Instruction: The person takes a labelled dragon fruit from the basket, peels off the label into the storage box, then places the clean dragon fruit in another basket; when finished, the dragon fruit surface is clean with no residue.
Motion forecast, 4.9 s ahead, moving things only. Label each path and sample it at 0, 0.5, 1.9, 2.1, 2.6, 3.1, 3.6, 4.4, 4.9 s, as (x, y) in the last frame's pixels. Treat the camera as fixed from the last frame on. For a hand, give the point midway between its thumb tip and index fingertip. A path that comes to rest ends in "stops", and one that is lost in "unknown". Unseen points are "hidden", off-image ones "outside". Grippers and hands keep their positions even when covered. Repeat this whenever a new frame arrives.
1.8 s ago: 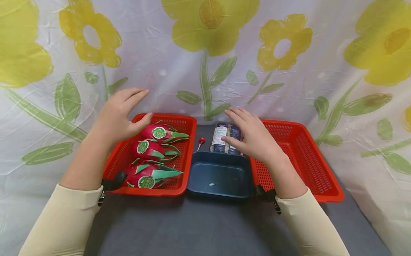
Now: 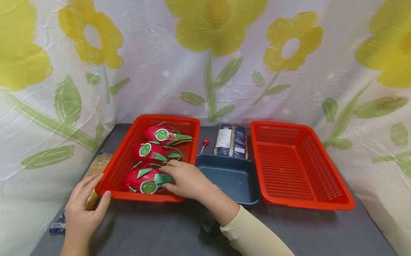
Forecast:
red dragon fruit: (143, 180) (143, 180) (155, 159) (169, 159) (221, 185) (220, 221) (210, 222) stops
round green and white sticker label: (148, 188) (148, 188) (174, 161) (192, 162) (247, 190) (242, 222) (226, 219) stops
left hand: (104, 181) (105, 181) (105, 180) (106, 180) (106, 180) (106, 180) (106, 180) (112, 180) (170, 199)
right hand: (158, 178) (157, 179) (183, 155) (199, 157) (247, 184) (242, 215) (228, 214) stops

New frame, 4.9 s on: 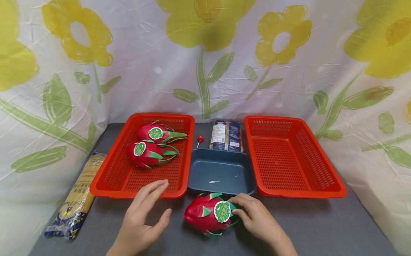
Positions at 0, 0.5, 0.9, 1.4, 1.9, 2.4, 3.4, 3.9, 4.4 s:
round green and white sticker label: (222, 211) (222, 212) (222, 211) (221, 210) (219, 209) (214, 177) (197, 177) stops
left hand: (166, 195) (199, 208) (203, 211) (202, 210) (200, 208) stops
right hand: (224, 206) (224, 206) (224, 204) (220, 201) (217, 203) (215, 173) (196, 177) (196, 184) (202, 172)

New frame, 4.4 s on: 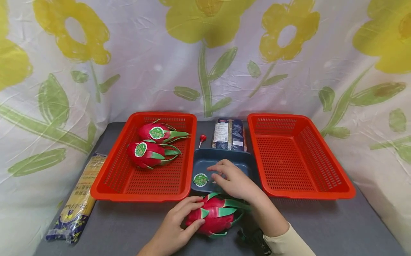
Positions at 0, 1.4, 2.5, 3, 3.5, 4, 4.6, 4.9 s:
red dragon fruit: (211, 216) (211, 216) (213, 217) (231, 179) (269, 150) (292, 158) (288, 178) (288, 178)
left hand: (202, 212) (203, 213) (197, 213) (213, 178) (253, 146) (282, 151) (285, 171) (283, 174)
right hand: (205, 173) (329, 168) (338, 179) stops

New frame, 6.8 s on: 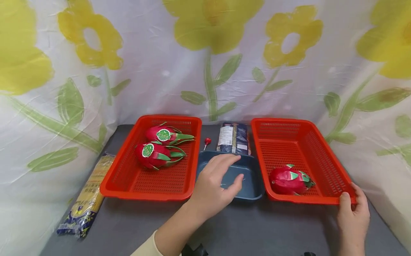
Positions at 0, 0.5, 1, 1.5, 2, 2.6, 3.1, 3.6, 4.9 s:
left hand: (237, 167) (179, 173) (123, 174) (105, 179) stops
right hand: (341, 187) (342, 187) (342, 187) (342, 187) (340, 184) (278, 153) (228, 142) (180, 139) (157, 158)

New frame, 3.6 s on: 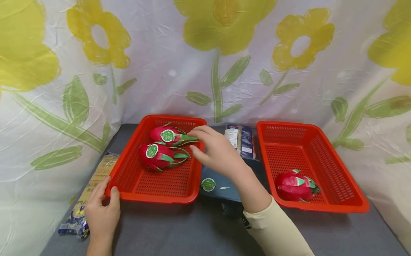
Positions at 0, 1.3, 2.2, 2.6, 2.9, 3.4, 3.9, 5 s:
red dragon fruit: (157, 156) (155, 155) (156, 144) (172, 147) (193, 162) (222, 213) (219, 228) (218, 219)
round green and white sticker label: (152, 151) (151, 150) (156, 131) (177, 134) (202, 150) (232, 202) (224, 217) (223, 216)
left hand: (109, 179) (109, 179) (109, 179) (109, 179) (109, 179) (109, 179) (110, 179) (119, 182)
right hand: (185, 141) (160, 159) (167, 145) (187, 151) (210, 166) (238, 215) (232, 228) (230, 222)

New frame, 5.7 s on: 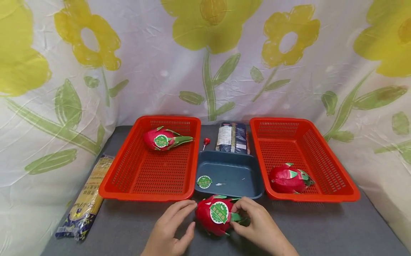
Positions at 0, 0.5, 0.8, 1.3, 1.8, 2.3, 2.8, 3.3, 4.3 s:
round green and white sticker label: (219, 213) (219, 213) (220, 217) (220, 217) (218, 218) (216, 221) (227, 176) (223, 178) (222, 184)
left hand: (193, 211) (206, 214) stops
right hand: (226, 217) (226, 218) (223, 209) (217, 211) (215, 214) (215, 213) (226, 172) (221, 176) (222, 181)

